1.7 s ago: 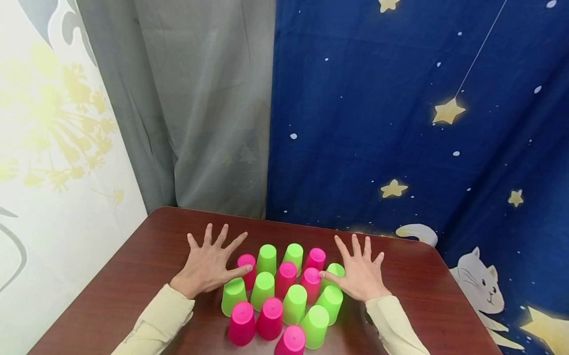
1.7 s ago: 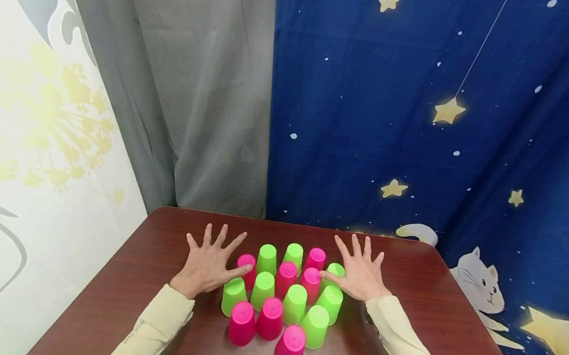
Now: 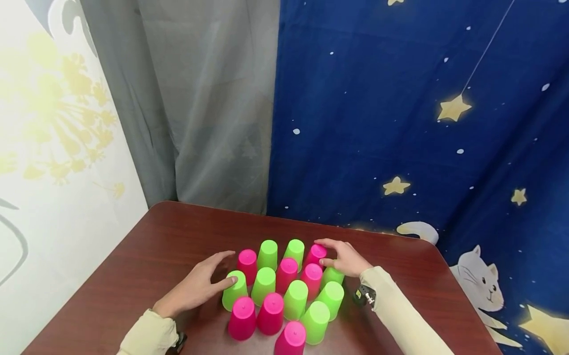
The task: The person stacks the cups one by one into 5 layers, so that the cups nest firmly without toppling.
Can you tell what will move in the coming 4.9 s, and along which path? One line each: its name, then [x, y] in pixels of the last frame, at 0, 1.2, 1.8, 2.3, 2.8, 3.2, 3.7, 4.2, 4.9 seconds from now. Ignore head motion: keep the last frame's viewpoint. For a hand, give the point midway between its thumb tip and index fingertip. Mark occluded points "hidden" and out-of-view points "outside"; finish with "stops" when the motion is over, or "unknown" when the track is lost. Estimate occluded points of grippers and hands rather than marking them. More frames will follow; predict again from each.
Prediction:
pink plastic cup: [316, 256] [318, 252] [319, 246] [316, 237] [312, 229] [305, 226] [298, 224] [296, 222] [295, 220]
left hand: [231, 267] [233, 283] stops
right hand: [312, 253] [314, 246] [316, 238] [312, 230] [309, 221] [302, 218] [295, 217] [293, 214] [297, 209]

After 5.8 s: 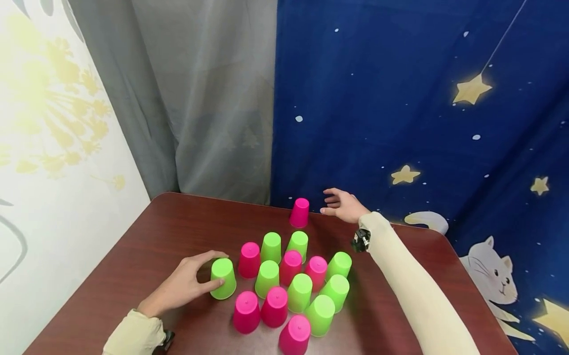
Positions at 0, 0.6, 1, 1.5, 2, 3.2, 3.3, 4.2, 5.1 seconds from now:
green plastic cup: [223, 278] [221, 257] [229, 243] [243, 230] [258, 222] [274, 213] [275, 212] [278, 210] [279, 209]
green plastic cup: [339, 265] [339, 265] [339, 265] [339, 265] [339, 265] [339, 265] [339, 265] [339, 265] [332, 254]
left hand: [222, 271] [219, 248] [227, 235] [239, 223] [255, 214] [271, 205] [272, 204] [274, 201] [257, 213]
right hand: [318, 201] [326, 228] [331, 240] [336, 252] [335, 258] [332, 261] [332, 261] [333, 261] [327, 247]

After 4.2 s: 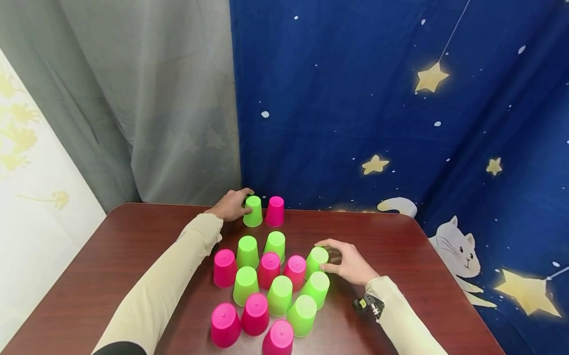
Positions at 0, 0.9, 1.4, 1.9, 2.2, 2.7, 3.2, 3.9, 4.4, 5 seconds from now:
green plastic cup: [317, 261] [310, 251] [303, 240] [303, 226] [302, 221] [298, 215] stops
pink plastic cup: [225, 267] [225, 267] [225, 267] [225, 267] [225, 267] [225, 267] [225, 265] [222, 260] [221, 245] [227, 226]
left hand: [247, 202] [230, 217] [218, 237] [216, 256] [219, 259] [220, 260] [222, 261] [216, 255] [215, 239] [222, 219]
right hand: [311, 258] [305, 245] [300, 233] [301, 219] [301, 213] [296, 207] [293, 206] [304, 211] [302, 239] [309, 268]

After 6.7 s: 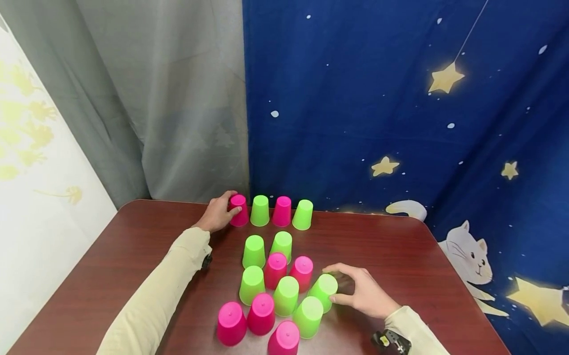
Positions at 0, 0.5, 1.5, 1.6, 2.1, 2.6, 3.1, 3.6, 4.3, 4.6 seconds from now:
green plastic cup: [324, 292] [324, 291] [324, 281] [324, 279] [324, 268] [321, 252] [319, 238] [320, 228] [324, 218] [324, 217]
left hand: [232, 201] [231, 202] [220, 210] [220, 213] [225, 243] [236, 269] [246, 277] stops
right hand: [320, 287] [318, 288] [320, 274] [320, 272] [321, 261] [318, 246] [317, 231] [320, 221] [323, 209] [323, 209]

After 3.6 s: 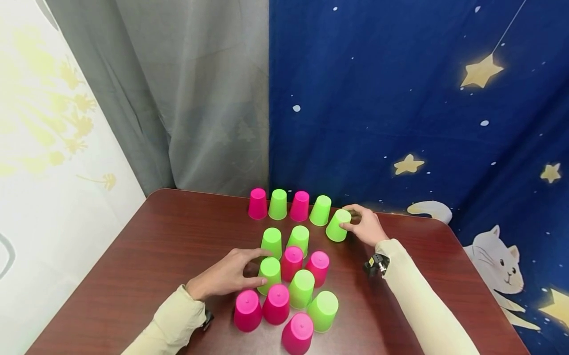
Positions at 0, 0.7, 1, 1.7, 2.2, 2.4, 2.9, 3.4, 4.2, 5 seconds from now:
green plastic cup: [338, 225] [342, 215] stops
green plastic cup: [269, 275] [267, 275] [265, 275] [248, 266] [241, 256] [238, 250] [241, 235] [249, 212] [257, 204] [266, 184]
left hand: [266, 270] [265, 272] [262, 271] [244, 261] [237, 251] [235, 245] [239, 228] [246, 207] [255, 194] [262, 173]
right hand: [337, 218] [341, 207] [341, 206] [340, 206] [343, 207] [348, 207] [341, 213] [320, 251] [313, 262] [312, 264]

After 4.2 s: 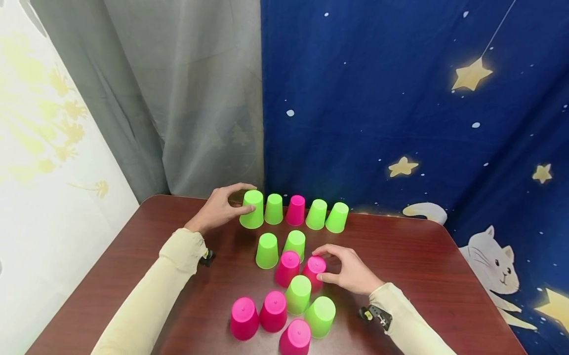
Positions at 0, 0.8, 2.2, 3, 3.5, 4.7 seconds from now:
green plastic cup: [252, 209] [261, 188] stops
pink plastic cup: [314, 272] [314, 272] [314, 274] [318, 267] [324, 248] [315, 215]
left hand: [250, 199] [258, 178] [259, 177] [238, 193] [241, 223] [240, 293]
right hand: [309, 266] [309, 268] [308, 269] [314, 259] [321, 240] [311, 206]

